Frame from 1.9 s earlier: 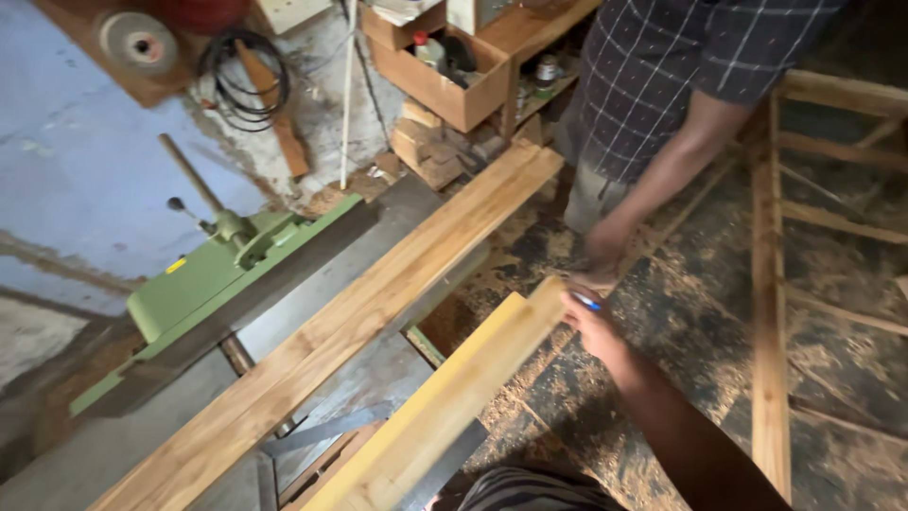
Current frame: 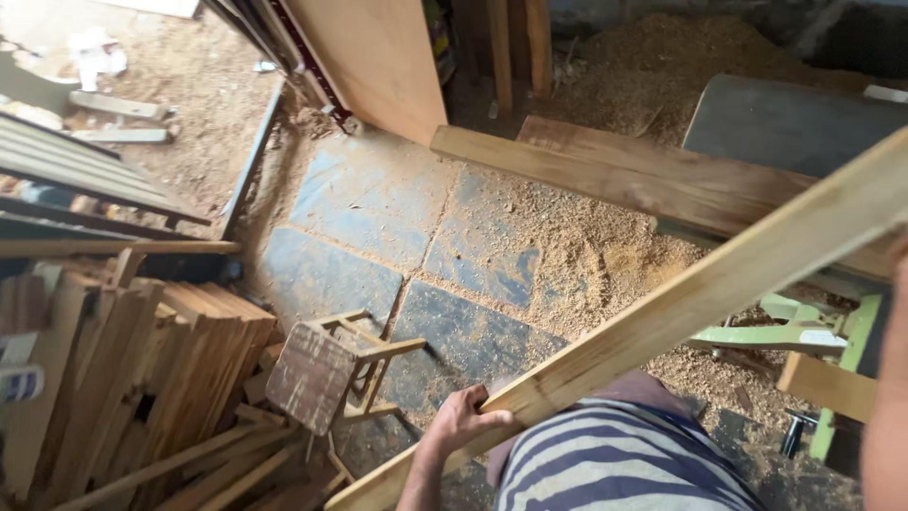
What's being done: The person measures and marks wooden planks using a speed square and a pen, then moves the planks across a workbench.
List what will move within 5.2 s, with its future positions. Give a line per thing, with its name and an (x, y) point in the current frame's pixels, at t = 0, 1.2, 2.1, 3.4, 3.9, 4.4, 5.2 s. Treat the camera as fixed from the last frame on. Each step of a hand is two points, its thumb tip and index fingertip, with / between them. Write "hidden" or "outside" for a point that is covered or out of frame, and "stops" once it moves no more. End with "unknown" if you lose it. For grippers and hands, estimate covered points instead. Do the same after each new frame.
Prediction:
long pale wooden plank: (638, 334) (486, 158) (524, 159) (499, 200) (500, 194) (500, 195) (484, 195)
white pen with blue cap: hidden (815, 153) (798, 207) (752, 283) (730, 257) (712, 253) (716, 261)
left hand: (512, 419)/(486, 413) (445, 166)/(417, 154) (505, 141)/(486, 148) (497, 179)/(473, 179) (509, 180)/(486, 180) (509, 180)/(487, 182) (480, 175)/(456, 176)
right hand: (900, 229)/(906, 221) (779, 145)/(796, 131) (769, 193)/(791, 198) (734, 272)/(758, 282) (706, 246)/(724, 258) (689, 245)/(702, 255) (690, 251)/(706, 263)

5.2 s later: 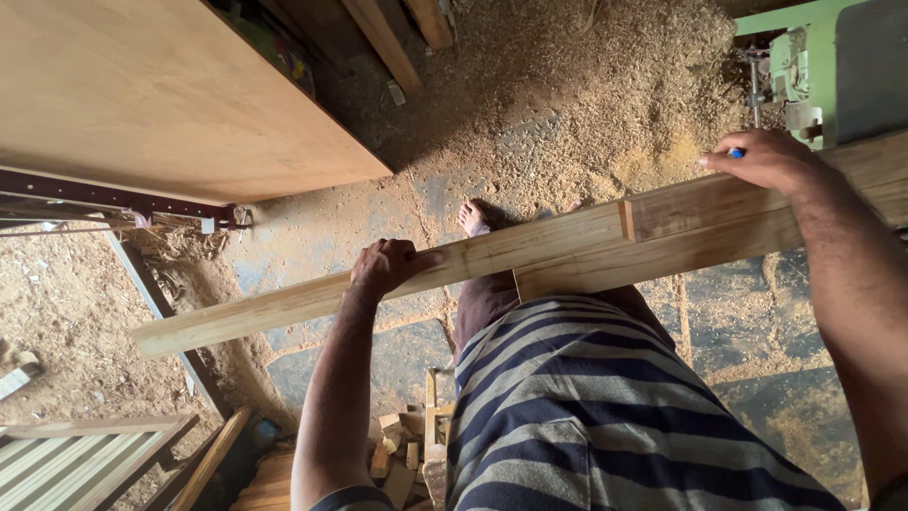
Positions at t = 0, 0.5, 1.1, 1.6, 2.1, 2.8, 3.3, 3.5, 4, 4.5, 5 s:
long pale wooden plank: (454, 263) (455, 261) (461, 259) (459, 260) (469, 238) (756, 144) outside outside outside outside outside
white pen with blue cap: (732, 153) (736, 154) (738, 158) (736, 157) (775, 112) outside outside outside outside outside outside
left hand: (440, 261)/(411, 268) (440, 261)/(413, 267) (440, 260)/(415, 266) (442, 259)/(414, 266) (422, 253)/(396, 262) (582, 209)/(532, 212) (810, 66)/(719, 53) outside outside outside outside
right hand: (701, 164)/(718, 156) (706, 162)/(722, 150) (709, 169)/(721, 163) (707, 169)/(720, 161) (741, 113)/(747, 100) outside outside outside outside outside outside

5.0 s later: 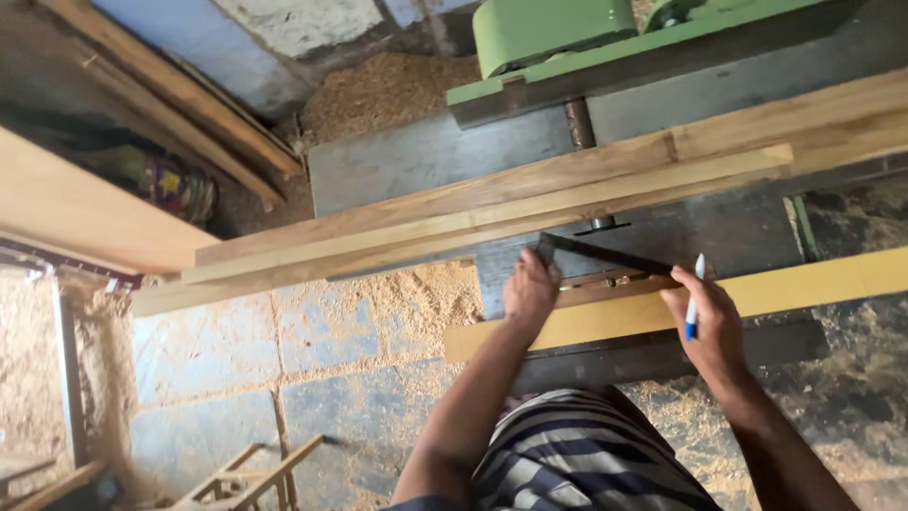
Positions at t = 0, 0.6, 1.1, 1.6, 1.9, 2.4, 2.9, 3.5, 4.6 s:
long pale wooden plank: (490, 220) (490, 220) (511, 209) (507, 220) stops
dark metal try square: (589, 251) (586, 266) (664, 286) (671, 267) (634, 266) (525, 239) (538, 237) (541, 238) (546, 241)
white pen with blue cap: (695, 297) (649, 312) (710, 349) (748, 305) (710, 293) (575, 330) (592, 303) (552, 214) (530, 237)
left hand: (556, 267)/(531, 259) (480, 246)/(455, 223) (468, 229)/(462, 206) (520, 363)/(513, 309) (537, 357)/(511, 313) (491, 213)/(475, 202) (500, 200)/(493, 180) stops
right hand: (665, 295)/(675, 276) (622, 319)/(632, 291) (676, 349)/(704, 325) (717, 316)/(729, 284) (682, 309)/(687, 277) (554, 328)/(563, 297) (574, 292)/(579, 270) (534, 217)/(539, 213) (524, 228)/(524, 220)

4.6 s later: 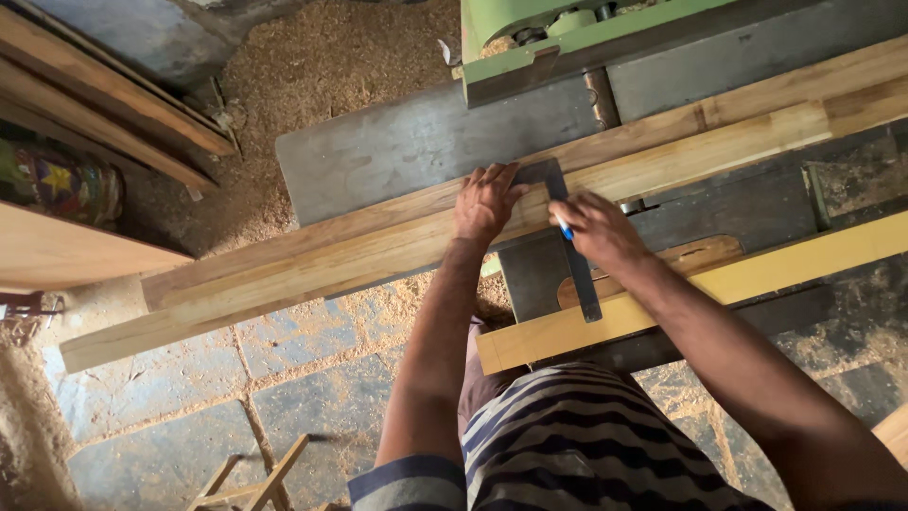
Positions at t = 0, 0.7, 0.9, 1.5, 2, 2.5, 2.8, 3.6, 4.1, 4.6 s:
long pale wooden plank: (514, 214) (514, 214) (514, 214) (507, 191) (520, 212) (533, 213) (542, 209) stops
dark metal try square: (566, 223) (576, 214) (597, 256) (659, 235) (609, 211) (556, 227) (559, 228) (560, 225) (562, 228) (579, 252)
white pen with blue cap: (563, 226) (616, 269) (654, 290) (720, 279) (645, 272) (609, 266) (643, 215) (590, 208) (601, 215) (630, 297)
left hand: (528, 189)/(514, 164) (533, 210)/(518, 184) (540, 284)/(525, 254) (479, 235)/(462, 193) (505, 222)/(476, 203) (518, 200)/(504, 175) (520, 199)/(506, 173) (524, 200)/(508, 171) (524, 199)/(511, 171) (533, 269)/(514, 246)
right hand: (555, 217)/(555, 208) (587, 263)/(614, 240) (628, 295)/(639, 268) (689, 289)/(705, 260) (619, 268)/(636, 238) (592, 262)/(594, 241) (622, 212)/(624, 204) (571, 202)/(572, 192) (580, 219)/(585, 213) (606, 299)/(621, 269)

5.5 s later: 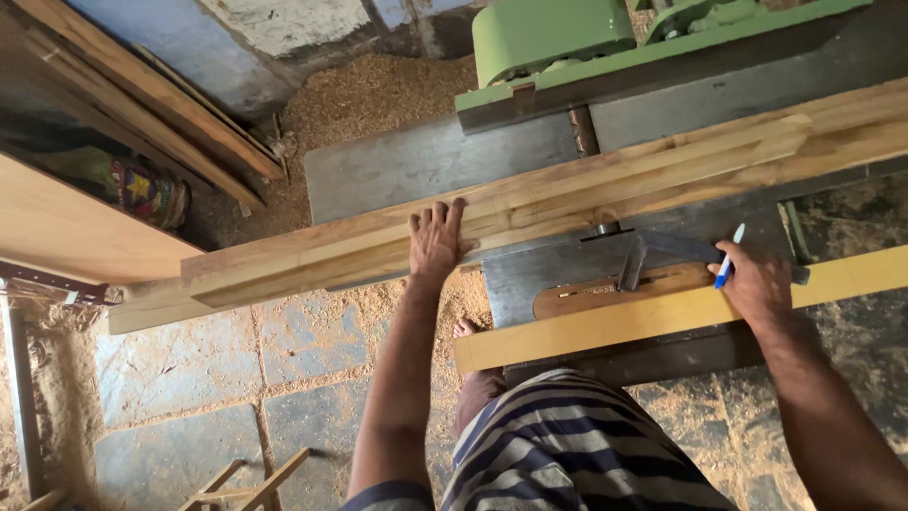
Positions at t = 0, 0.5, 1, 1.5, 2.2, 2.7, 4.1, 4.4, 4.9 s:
white pen with blue cap: (729, 255) (681, 293) (675, 299) (671, 297) (670, 297) (670, 220) (721, 252) (686, 290) (688, 296)
left hand: (477, 245)/(459, 204) (469, 244)/(458, 194) (471, 239)/(459, 197) (474, 243)/(460, 220) (473, 226)/(462, 191) (468, 240)/(458, 215) (471, 240)/(458, 194) (470, 233)/(454, 190) (467, 234)/(452, 189)
right hand: (708, 265)/(721, 244) (659, 306)/(663, 288) (655, 337)/(653, 287) (652, 335)/(651, 285) (651, 335)/(650, 285) (653, 224)/(648, 210) (697, 268)/(707, 244) (662, 310)/(670, 280) (676, 338)/(672, 283)

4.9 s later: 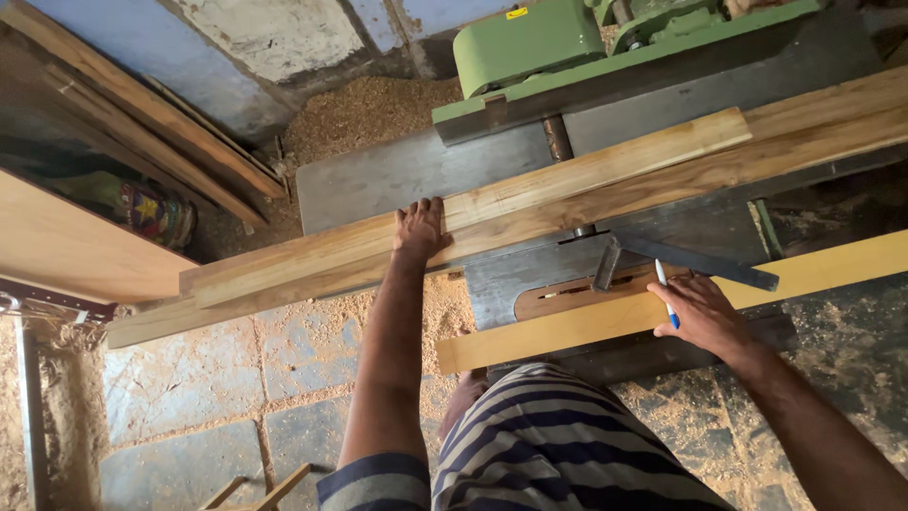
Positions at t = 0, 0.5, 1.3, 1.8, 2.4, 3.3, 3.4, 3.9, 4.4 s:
long pale wooden plank: (480, 207) (474, 214) (477, 233) stops
yellow wooden board: (692, 302) (692, 302) (692, 302) (682, 297) (556, 311) (539, 257) (539, 257) (535, 253) (531, 252)
dark metal try square: (667, 253) (667, 253) (659, 234) (678, 229) stops
white pen with blue cap: (667, 294) (672, 286) (718, 234) (690, 260) (677, 328) (624, 374) stops
left hand: (451, 241)/(436, 198) (452, 245)/(433, 209) (452, 249)/(437, 224) (501, 374)/(477, 319) (434, 298)/(435, 233) (514, 183)/(514, 193) (514, 187)/(514, 195) (508, 182)/(511, 192) (505, 179)/(509, 193)
right hand: (657, 337)/(651, 281) (654, 312)/(657, 278) (697, 252)/(702, 231) (685, 331)/(682, 271) (660, 412)/(671, 366) (556, 402)/(600, 378) (556, 401)/(599, 377) (552, 400)/(596, 376) (546, 400)/(594, 376)

